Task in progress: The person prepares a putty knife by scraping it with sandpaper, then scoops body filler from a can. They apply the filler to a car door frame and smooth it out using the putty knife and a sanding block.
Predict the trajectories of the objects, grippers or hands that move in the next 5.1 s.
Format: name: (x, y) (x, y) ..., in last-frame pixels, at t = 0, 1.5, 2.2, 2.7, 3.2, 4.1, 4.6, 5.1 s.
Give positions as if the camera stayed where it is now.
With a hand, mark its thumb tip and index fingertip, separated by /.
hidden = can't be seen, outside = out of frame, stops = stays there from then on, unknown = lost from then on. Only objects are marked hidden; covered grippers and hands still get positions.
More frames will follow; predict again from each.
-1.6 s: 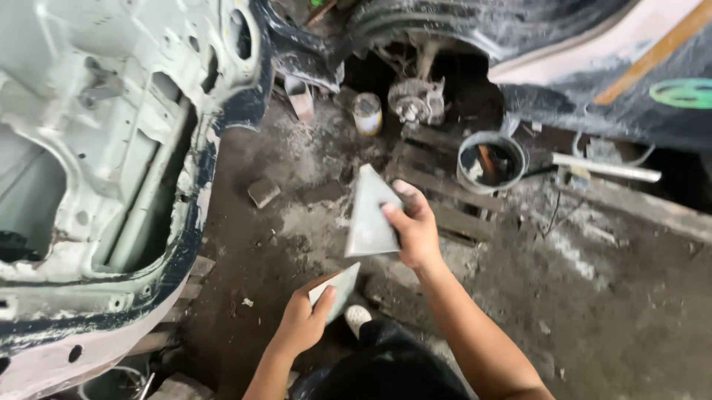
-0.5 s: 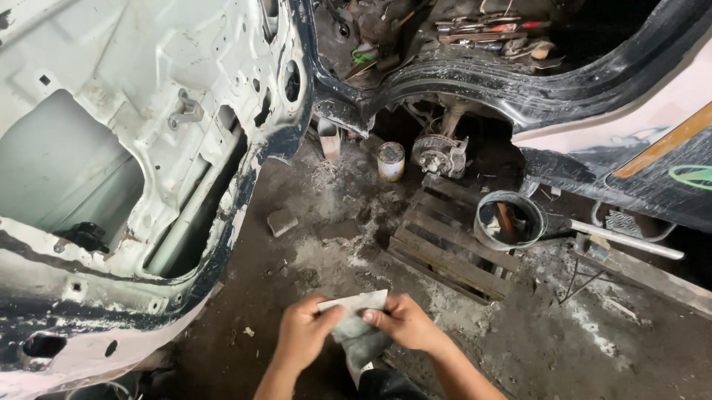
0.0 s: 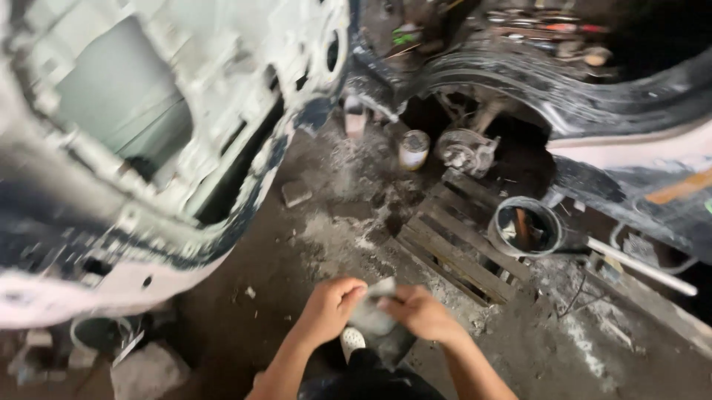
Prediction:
large dark metal spreader: (380, 319) (134, 336) (203, 218) (202, 194) (213, 143) (242, 71) (340, 8) (398, 3)
smaller light metal spreader: (376, 291) hidden hidden (181, 192) (191, 143) hidden hidden hidden
left hand: (362, 291)/(363, 286) outside/(131, 375) (202, 253)/(206, 239) (204, 224)/(210, 227) (222, 164)/(230, 152) (245, 96)/(250, 86) unknown
right hand: (381, 305)/(377, 302) (150, 311)/(156, 324) (223, 233)/(208, 246) (219, 203)/(216, 194) (228, 148)/(221, 145) (260, 73)/(254, 72) (342, 21)/(340, 17) (398, 4)/(411, 6)

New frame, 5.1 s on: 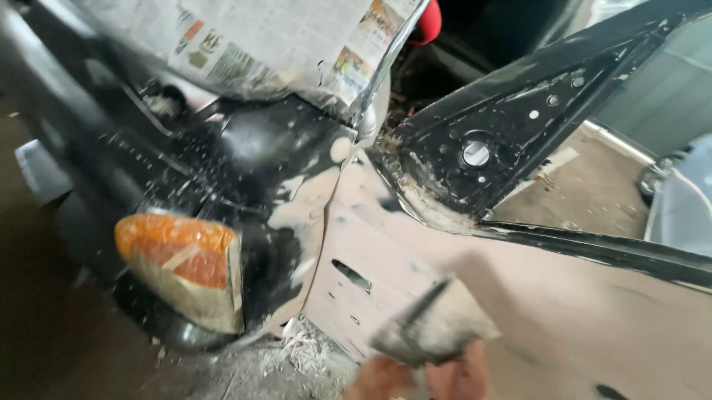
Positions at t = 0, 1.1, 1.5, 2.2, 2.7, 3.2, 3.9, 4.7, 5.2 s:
large dark metal spreader: (439, 326) (477, 331) (471, 333) (472, 365) (443, 340) (431, 366) outside (458, 376) outside
smaller light metal spreader: hidden (433, 331) (427, 331) (426, 320) (425, 312) (418, 338) (406, 376) outside outside
left hand: (381, 396)/(374, 364) (466, 188)/(456, 149) (480, 223)/(480, 191) (459, 344)/(478, 300) (427, 315)/(447, 283) (437, 353)/(450, 320) (397, 386)/(426, 380) (445, 333)/(437, 337) (478, 385)/(474, 385)
right hand: (481, 343)/(457, 312) (508, 341)/(504, 325) (502, 340)/(498, 327) (485, 379)/(473, 371) (458, 370)/(443, 360) (421, 384)/(432, 372) outside outside outside

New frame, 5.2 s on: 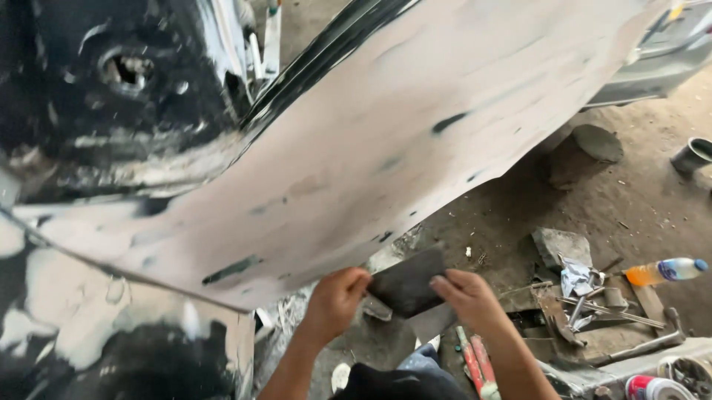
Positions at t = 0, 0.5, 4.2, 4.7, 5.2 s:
large dark metal spreader: (408, 283) (405, 274) hidden hidden (324, 234)
smaller light metal spreader: (432, 321) (389, 319) hidden hidden hidden
left hand: (370, 278)/(369, 278) (410, 307)/(401, 288) (56, 174)/outside (75, 174)/outside (376, 278)/(370, 236)
right hand: (434, 284)/(439, 294) (420, 291)/(409, 279) unknown

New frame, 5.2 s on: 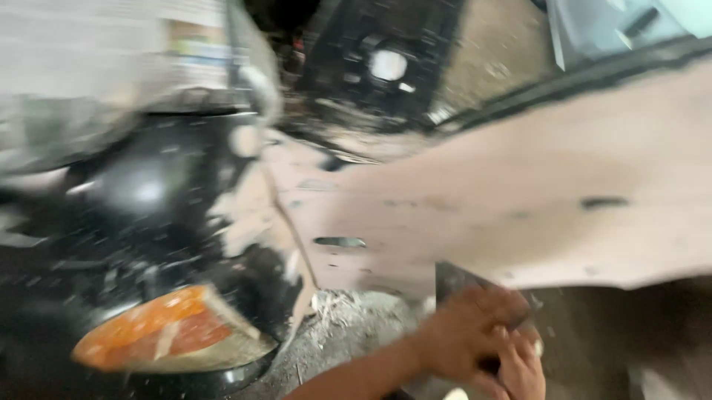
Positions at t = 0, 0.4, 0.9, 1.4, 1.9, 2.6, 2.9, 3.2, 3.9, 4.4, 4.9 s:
large dark metal spreader: (465, 289) outside outside outside outside outside outside outside outside outside outside
left hand: (505, 381)/(524, 331) outside/(563, 391) outside/(615, 388) outside outside outside outside outside outside outside outside

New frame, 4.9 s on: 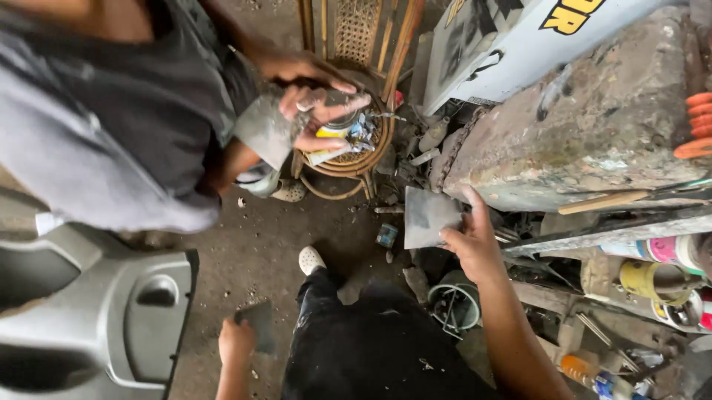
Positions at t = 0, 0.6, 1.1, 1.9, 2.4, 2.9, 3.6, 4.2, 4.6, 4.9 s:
large dark metal spreader: (257, 326) (350, 157) (347, 122) (332, 135) (332, 136) (328, 142) (327, 143) (322, 143) (315, 106) (322, 95)
smaller light metal spreader: (429, 218) (414, 133) (381, 117) (410, 91) (409, 86) (401, 88) (372, 67) (360, 87) (362, 68) (377, 53)
round metal can lid: (338, 111) (338, 111) (355, 65) (395, 11) (398, 3) outside stops
left hand: (250, 319)/(238, 318) (320, 162)/(327, 156) (330, 138)/(329, 126) (319, 149)/(318, 142) (319, 142)/(306, 130) (311, 147)/(310, 140) (309, 149)/(308, 143) (303, 151)/(302, 145) (305, 112)/(302, 103) (307, 96)/(311, 97)
right hand: (444, 229)/(459, 191) (429, 129)/(430, 117) (379, 87)/(379, 89) (416, 63)/(420, 62) (423, 60)/(426, 58) (410, 74)/(407, 74) (377, 69)/(373, 63) (364, 89)/(362, 92) (372, 70)/(367, 63) (390, 56)/(384, 47)

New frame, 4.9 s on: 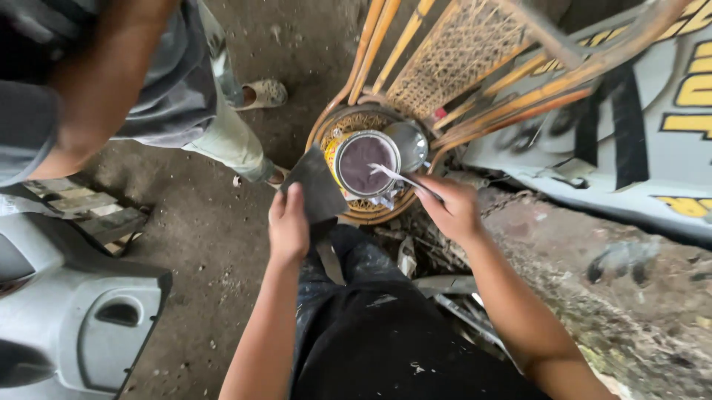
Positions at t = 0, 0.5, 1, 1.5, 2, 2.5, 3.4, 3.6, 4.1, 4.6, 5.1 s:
large dark metal spreader: (315, 187) (369, 203) (353, 222) (329, 218) (329, 233) (303, 275) (327, 247) (338, 242) (344, 242) (341, 243) (343, 250)
smaller light metal spreader: (403, 179) (414, 243) (419, 196) (442, 204) (403, 218) (300, 213) (339, 198) (356, 189) (358, 185) (359, 186) (362, 192)
white hardener tube: (349, 182) (349, 182) (349, 182) (349, 182) (349, 182) (349, 182) (433, 232) (447, 243) (424, 243) (411, 245) (409, 255)
left hand: (294, 187)/(301, 182) (351, 197)/(364, 188) (326, 216)/(333, 197) (305, 218)/(312, 203) (302, 236)/(307, 220) (281, 262)/(290, 257) (308, 230)/(320, 228) (319, 217)/(330, 217) (332, 218)/(341, 206) (330, 218)/(342, 209) (333, 223)/(345, 217)
right hand: (420, 191)/(416, 175) (419, 268)/(425, 267) (414, 223)/(416, 223) (439, 231)/(454, 206) (419, 237)/(407, 214) (377, 210)/(374, 214) (419, 235)/(427, 220) (426, 235)/(432, 209) (398, 244)/(403, 216) (394, 241)/(400, 225) (394, 246)/(398, 235)

